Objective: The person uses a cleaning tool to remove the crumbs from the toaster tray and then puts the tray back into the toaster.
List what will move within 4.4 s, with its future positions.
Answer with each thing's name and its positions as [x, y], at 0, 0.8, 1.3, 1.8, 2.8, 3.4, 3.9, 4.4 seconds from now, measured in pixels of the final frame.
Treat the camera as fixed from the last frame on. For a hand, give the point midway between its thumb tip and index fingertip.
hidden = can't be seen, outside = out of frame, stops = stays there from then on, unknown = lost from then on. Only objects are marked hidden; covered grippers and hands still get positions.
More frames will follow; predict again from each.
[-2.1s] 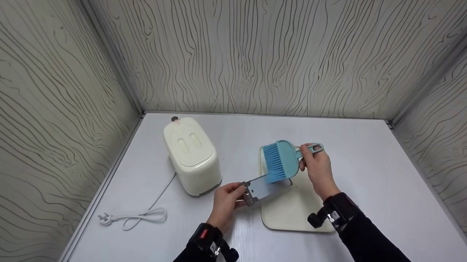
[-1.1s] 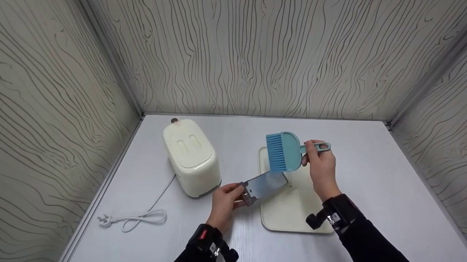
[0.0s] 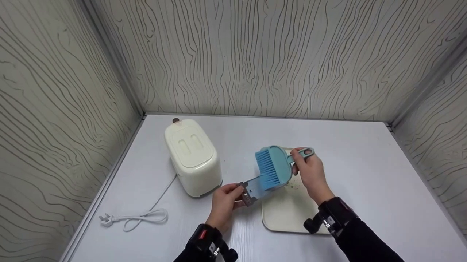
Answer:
blue hand brush: [280, 165] [295, 160] [283, 162] [269, 178] [299, 170] [299, 165] [298, 155] [302, 165]
gray metal crumb tray: [255, 188] [263, 185] [257, 186] [247, 196] [262, 184] stops
right hand: [297, 158] [309, 157] [302, 157] [286, 168] [312, 165] [318, 158] [320, 154] [324, 163]

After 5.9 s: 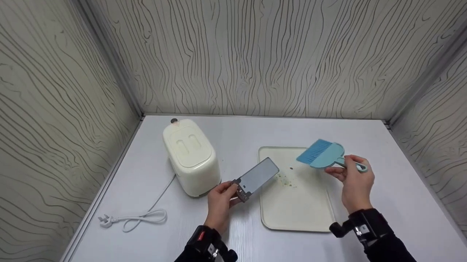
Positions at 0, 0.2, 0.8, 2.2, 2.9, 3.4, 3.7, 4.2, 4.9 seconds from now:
blue hand brush: [328, 156] [346, 159] [362, 177] [356, 182] stops
left hand: [243, 190] [243, 190] [243, 190] [242, 190] [246, 189] [248, 189] [248, 189] [249, 191] [257, 199]
right hand: [352, 163] [371, 168] [379, 187] [368, 195] [290, 196] [261, 206] [259, 206] [258, 207] [269, 203]

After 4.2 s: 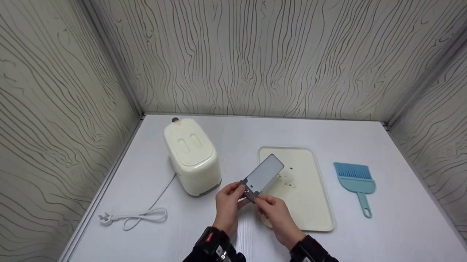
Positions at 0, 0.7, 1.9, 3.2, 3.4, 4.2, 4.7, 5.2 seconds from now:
gray metal crumb tray: [262, 176] [259, 173] [254, 181] [261, 182] [259, 184] [243, 194] [234, 201] [229, 202]
left hand: [250, 190] [257, 198] [272, 214] [193, 181] [189, 172] [182, 156] stops
right hand: [259, 206] [269, 202] [277, 198] [283, 199] [281, 200] [264, 210] [256, 216] [252, 217]

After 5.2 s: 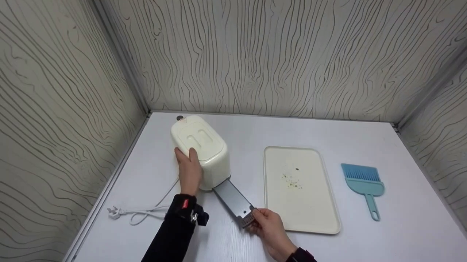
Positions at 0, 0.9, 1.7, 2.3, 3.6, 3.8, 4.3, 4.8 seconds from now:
gray metal crumb tray: [234, 201] [232, 198] [229, 196] [228, 195] [225, 192] [224, 191] stops
right hand: [257, 217] [250, 211] [246, 207] [243, 204] [238, 199] [237, 198] [235, 195] [234, 193]

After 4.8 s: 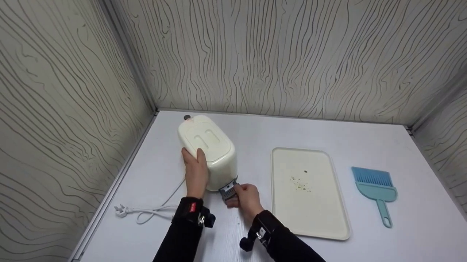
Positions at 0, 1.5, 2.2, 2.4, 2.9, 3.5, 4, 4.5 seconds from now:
right hand: [240, 194] [236, 190] [236, 191] [236, 190] [237, 188] [241, 182] stops

